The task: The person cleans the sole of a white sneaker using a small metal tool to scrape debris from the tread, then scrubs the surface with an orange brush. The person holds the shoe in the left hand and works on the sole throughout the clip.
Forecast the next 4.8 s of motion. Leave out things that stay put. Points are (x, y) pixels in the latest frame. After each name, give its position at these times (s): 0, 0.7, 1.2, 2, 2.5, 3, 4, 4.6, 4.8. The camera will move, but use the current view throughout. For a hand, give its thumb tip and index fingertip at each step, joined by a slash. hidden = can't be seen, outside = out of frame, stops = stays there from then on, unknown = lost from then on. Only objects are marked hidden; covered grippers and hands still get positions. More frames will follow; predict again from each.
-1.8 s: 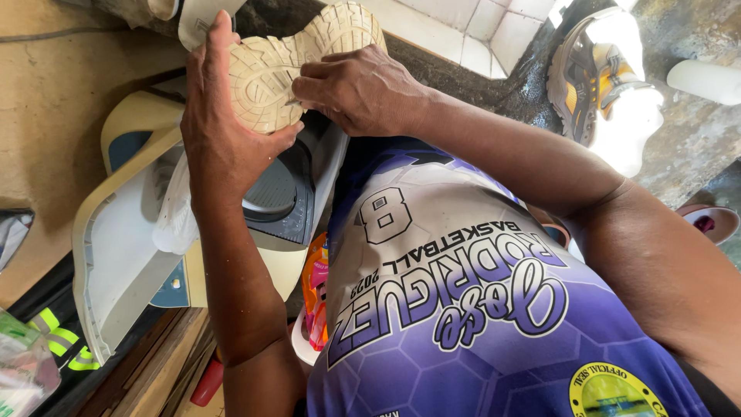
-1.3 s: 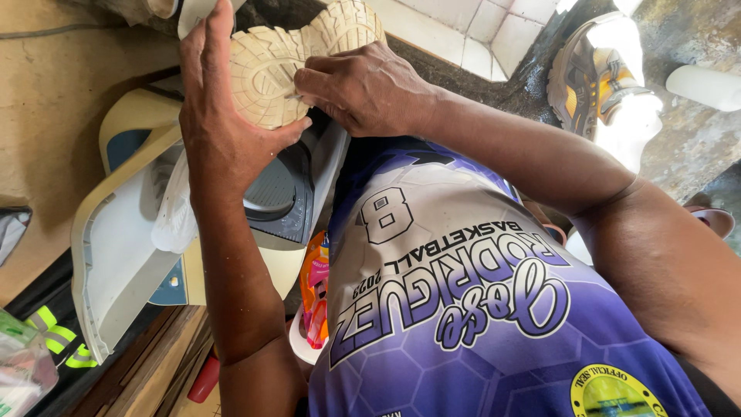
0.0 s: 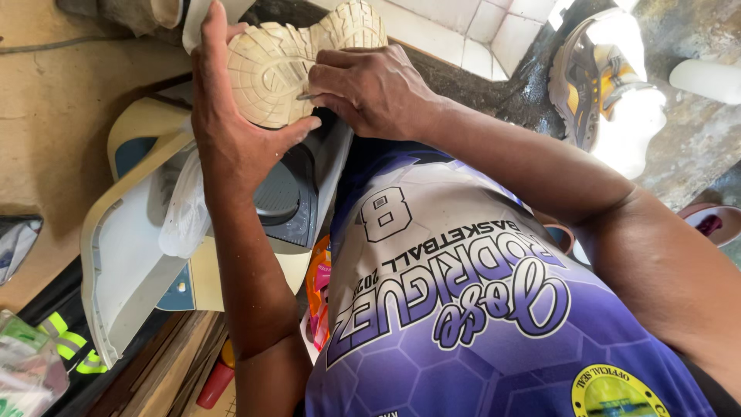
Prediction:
white sneaker with cream sole: (301, 58) (298, 50) (300, 46) (300, 42) (301, 44) (311, 44) (304, 41) (300, 35) (302, 56)
yellow-handled scissors: (310, 95) (310, 84) (306, 81) (304, 80) hidden hidden (309, 75) (313, 66) (314, 63)
left hand: (316, 124)/(212, 15) (311, 118)/(212, 6) (315, 113)/(213, 0) (316, 106)/outside (317, 106)/outside (318, 111)/(222, 1) (320, 105)/outside (327, 104)/outside (332, 120)/(230, 6)
right hand: (318, 103)/(313, 86) (324, 96)/(316, 87) (315, 96)/(311, 79) (325, 87)/(309, 78) (322, 86)/(314, 79) (336, 90)/(325, 79) (324, 85)/(314, 77) (323, 78)/(303, 75) (319, 68)/(322, 62)

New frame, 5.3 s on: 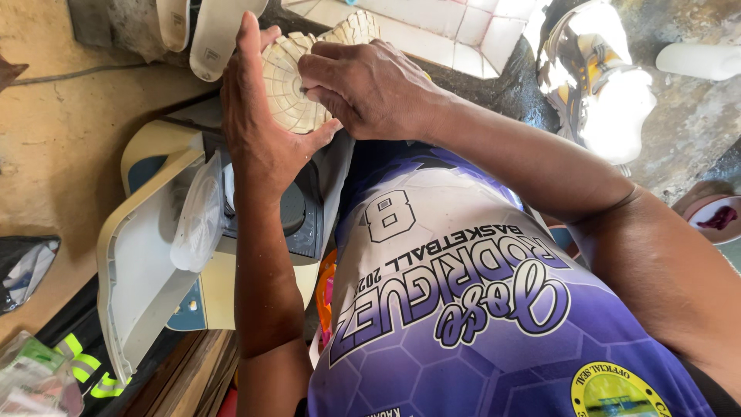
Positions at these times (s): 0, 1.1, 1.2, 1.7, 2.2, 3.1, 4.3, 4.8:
white sneaker with cream sole: (296, 72) (297, 73) (302, 81) (305, 83) (299, 82) (297, 81) (293, 68) (280, 48)
yellow-handled scissors: (306, 90) (305, 99) (311, 93) (313, 106) (310, 96) hidden (333, 48) (293, 30)
left hand: (340, 124)/(244, 29) (343, 130)/(240, 44) (342, 132)/(243, 47) (343, 134)/(253, 43) (343, 137)/(231, 36) (335, 118)/(273, 39) (301, 110)/(247, 19) (297, 93)/(247, 4)
right hand: (314, 99)/(321, 83) (321, 107)/(323, 93) (321, 103)/(321, 89) (316, 109)/(320, 99) (322, 98)/(324, 90) (309, 80)/(306, 65) (341, 59)/(345, 51) (304, 42)/(302, 27)

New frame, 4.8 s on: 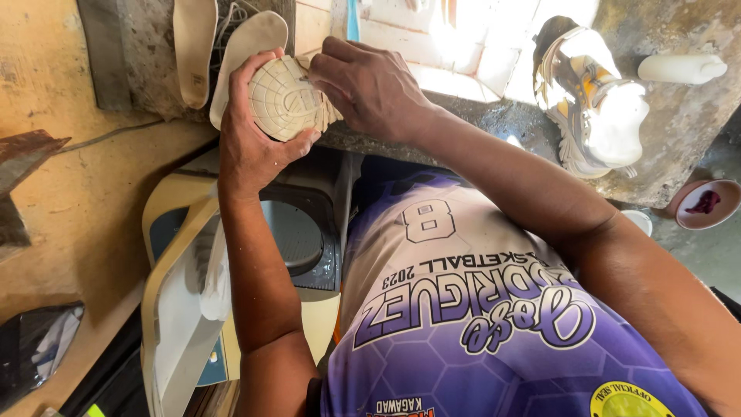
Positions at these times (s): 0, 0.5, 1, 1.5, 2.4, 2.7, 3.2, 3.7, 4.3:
yellow-handled scissors: (310, 79) (302, 79) (310, 78) (314, 83) (321, 93) (316, 102) (314, 100) (346, 95) (376, 90)
left hand: (315, 133)/(270, 60) (316, 134)/(271, 60) (315, 135)/(272, 61) (316, 137)/(271, 67) (322, 141)/(279, 75) (322, 139)/(275, 75) (325, 139)/(275, 71) (325, 131)/(279, 66) (311, 154)/(243, 93)
right hand: (320, 88)/(318, 76) (317, 90)/(306, 77) (318, 88)/(314, 76) (319, 86)/(310, 74) (330, 103)/(325, 94) (330, 112)/(317, 102) (332, 109)/(320, 102) (330, 110)/(313, 94) (389, 91)/(385, 91)

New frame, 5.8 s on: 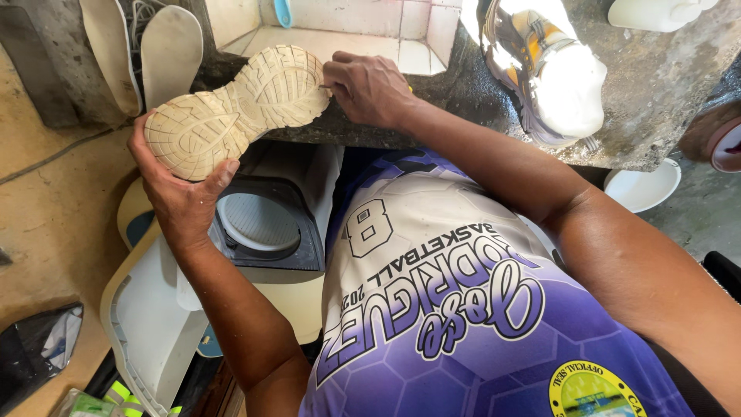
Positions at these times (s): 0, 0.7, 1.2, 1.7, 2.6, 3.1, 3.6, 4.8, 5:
yellow-handled scissors: (368, 87) (377, 90) (384, 92) (388, 85) (388, 89) (390, 91) hidden (387, 90) (387, 87)
left hand: (239, 162)/(154, 118) (247, 163)/(157, 121) (264, 162)/(175, 123) (237, 161)/(152, 125) (235, 161)/(151, 129) (235, 164)/(149, 131) (238, 162)/(148, 128) (250, 159)/(165, 122) (251, 157)/(164, 121)
right hand: (341, 79)/(339, 82) (336, 85)/(337, 87) (335, 88)/(340, 91) (330, 82)/(335, 79) (330, 92)/(336, 92) (337, 92)/(341, 94) (332, 101)/(336, 101) (325, 97)/(332, 98) (329, 92)/(337, 96)

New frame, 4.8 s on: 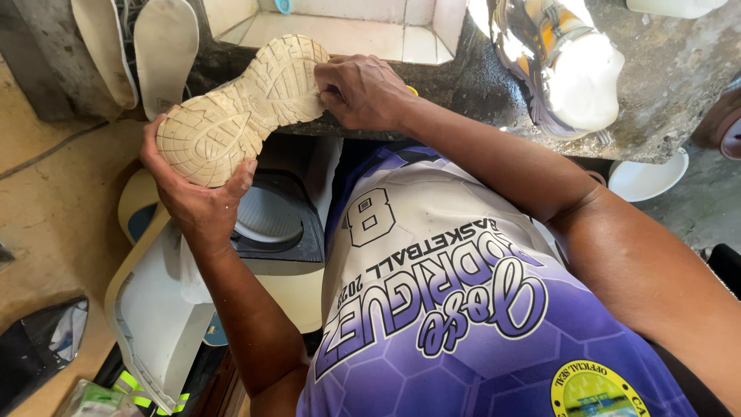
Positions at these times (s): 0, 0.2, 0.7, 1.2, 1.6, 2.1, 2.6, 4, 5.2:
white sneaker with cream sole: (244, 110) (243, 111) (246, 117) (247, 119) (256, 117) (263, 114) (264, 115) (241, 118) (239, 121)
yellow-handled scissors: (394, 91) (394, 87) (382, 77) (367, 66) (369, 59) (370, 53) (371, 47) (465, 64) (465, 64)
left hand: (254, 163)/(165, 128) (255, 162)/(165, 127) (261, 164)/(171, 127) (267, 162)/(177, 123) (281, 160)/(188, 119) (284, 163)/(195, 121) (296, 166)/(203, 126) (275, 169)/(173, 127) (270, 168)/(169, 121)
right hand: (329, 96)/(336, 97) (333, 90)/(341, 94) (294, 73)/(299, 68) (296, 73)/(297, 68) (298, 76)/(282, 61) (306, 52)/(307, 50) (298, 61)/(298, 52) outside outside

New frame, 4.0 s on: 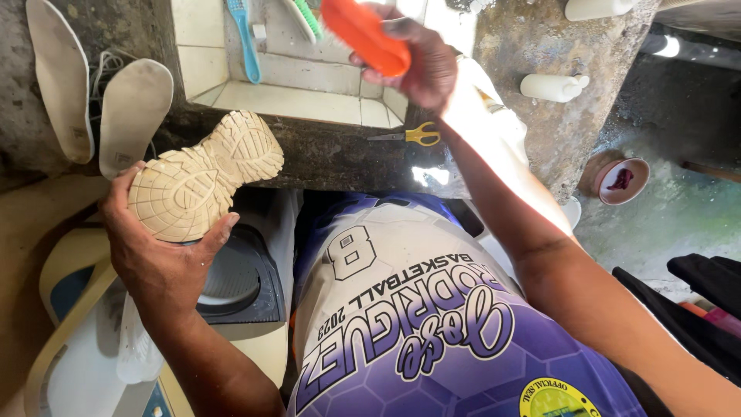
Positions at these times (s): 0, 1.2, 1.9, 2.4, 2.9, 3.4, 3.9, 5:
white sneaker with cream sole: (208, 171) (206, 175) (193, 166) (194, 180) (199, 184) (190, 183) (198, 190) (194, 192)
orange scrub brush: (366, 35) hidden hidden (204, 111) (274, 146) (246, 180) (294, 124) (229, 141)
left hand: (238, 220)/(137, 179) (233, 219)/(133, 173) (207, 212)/(113, 162) (214, 213)/(116, 177) (220, 224)/(117, 198) (203, 223)/(105, 207) (204, 236)/(119, 228) (210, 229)/(119, 217)
right hand: (389, 28)/(358, 7) (492, 17)/(511, 0) (266, 22)/(279, 5) (218, 119)/(226, 67) (267, 172)/(265, 139) (256, 187)/(268, 158) (273, 146)/(291, 126) (238, 153)/(250, 126)

